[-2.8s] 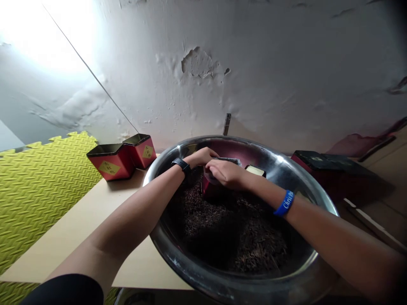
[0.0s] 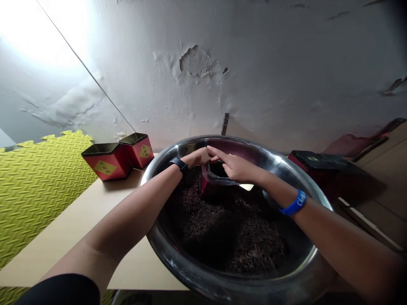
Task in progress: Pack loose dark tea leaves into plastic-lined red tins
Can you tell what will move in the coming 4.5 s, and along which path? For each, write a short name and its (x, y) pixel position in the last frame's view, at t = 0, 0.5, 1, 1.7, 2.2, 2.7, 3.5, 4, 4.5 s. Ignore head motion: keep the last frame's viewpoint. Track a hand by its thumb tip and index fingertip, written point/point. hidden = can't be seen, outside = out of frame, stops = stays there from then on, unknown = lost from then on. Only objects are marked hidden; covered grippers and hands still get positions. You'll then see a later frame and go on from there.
red rectangular tea tin: (218, 183) (218, 183) (218, 183) (218, 183) (218, 183) (218, 183) (218, 183) (218, 183) (222, 176)
clear plastic liner bag: (221, 174) (221, 174) (221, 174) (221, 174) (221, 174) (221, 174) (221, 174) (221, 174) (223, 160)
handful of dark tea leaves: hidden hidden hidden (238, 184) (220, 164) (217, 181) (208, 221) hidden hidden
right hand: (222, 167)/(209, 147) (237, 195)/(225, 184) (256, 246)/(231, 221) (237, 200)/(226, 183) (217, 170)/(215, 166) (218, 184)/(210, 186) (215, 235)/(203, 226) (224, 160)/(221, 159) (238, 148)/(241, 154)

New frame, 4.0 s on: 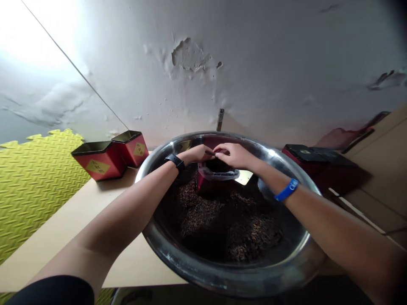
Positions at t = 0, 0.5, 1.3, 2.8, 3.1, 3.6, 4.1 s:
red rectangular tea tin: (215, 180) (217, 170) (216, 168) (211, 174) stops
clear plastic liner bag: (218, 169) (217, 154) (217, 152) (215, 164) stops
handful of dark tea leaves: hidden hidden hidden hidden hidden (197, 235) (202, 184)
left hand: (214, 158)/(214, 160) (207, 151)/(208, 151) (206, 149)/(207, 149) (207, 157)/(209, 159) stops
right hand: (218, 154)/(215, 153) (232, 142)/(236, 148) (233, 146)/(233, 150) (220, 141)/(215, 144) (202, 204)/(195, 197) (209, 250)/(186, 234) (199, 195)/(190, 192)

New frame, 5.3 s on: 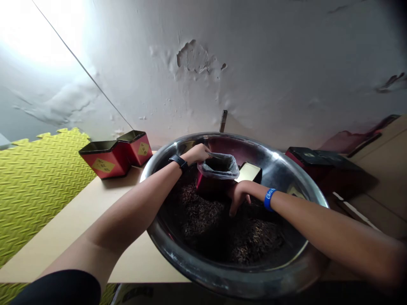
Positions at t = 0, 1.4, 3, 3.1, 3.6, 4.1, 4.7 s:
clear plastic liner bag: (219, 166) (219, 166) (219, 166) (219, 166) (217, 157) stops
right hand: (232, 217)/(231, 205) (224, 154)/(221, 158) (233, 164)/(221, 167) (237, 156)/(226, 158) (235, 217)/(225, 214) (231, 260)/(200, 221) (212, 249)/(191, 229)

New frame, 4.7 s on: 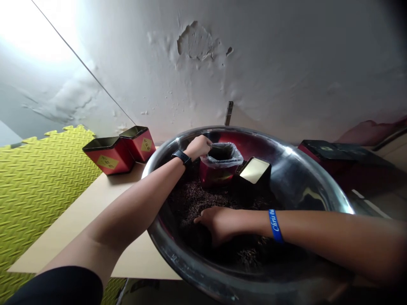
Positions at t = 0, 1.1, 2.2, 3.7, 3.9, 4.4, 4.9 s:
red rectangular tea tin: (219, 167) (221, 176) stops
clear plastic liner bag: (222, 154) (224, 166) stops
handful of dark tea leaves: (203, 233) (203, 190) (227, 145) (223, 155) (221, 159) hidden hidden
left hand: (211, 150)/(212, 149) (217, 154)/(218, 155) (212, 153)/(216, 156) (214, 155)/(218, 156) (214, 154)/(217, 156) (217, 155)/(218, 157) (220, 155)/(218, 157)
right hand: (216, 249)/(194, 227) (202, 207)/(194, 194) (220, 151)/(221, 145) (216, 155)/(218, 157) (219, 163)/(212, 157) (226, 161)/(222, 161) (228, 156)/(225, 160)

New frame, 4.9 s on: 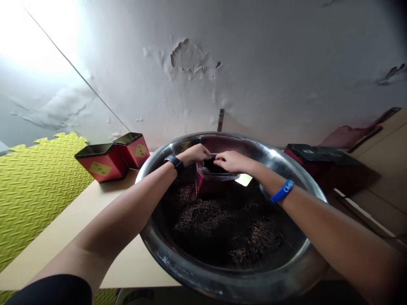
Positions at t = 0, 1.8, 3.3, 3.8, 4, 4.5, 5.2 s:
clear plastic liner bag: (217, 169) (217, 169) (217, 169) (217, 169) (217, 169) (217, 169) (220, 161)
left hand: (211, 159)/(210, 162) (207, 160)/(205, 162) (208, 159)/(205, 162) (207, 159)/(206, 163) (208, 159)/(206, 163) (210, 158)/(203, 162) (208, 169)/(223, 153)
right hand: (218, 160)/(216, 164) (209, 154)/(208, 155) (209, 159)/(206, 158) (224, 163)/(212, 165) (233, 164)/(216, 169) (229, 153)/(229, 156) (227, 165)/(225, 157)

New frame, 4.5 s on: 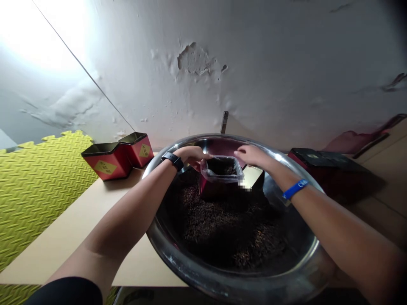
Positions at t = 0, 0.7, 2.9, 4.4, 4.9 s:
black tin lid with gold inside: (251, 176) (251, 176) (251, 176) (250, 176) (234, 151)
left hand: (214, 161)/(208, 164) (213, 172)/(228, 155) (214, 161)/(224, 164) (221, 166)/(227, 165) (217, 162)/(224, 162)
right hand: (233, 155)/(233, 159) (232, 168)/(229, 160) (225, 163)/(228, 160) (252, 167)/(253, 165) (245, 158)/(240, 152)

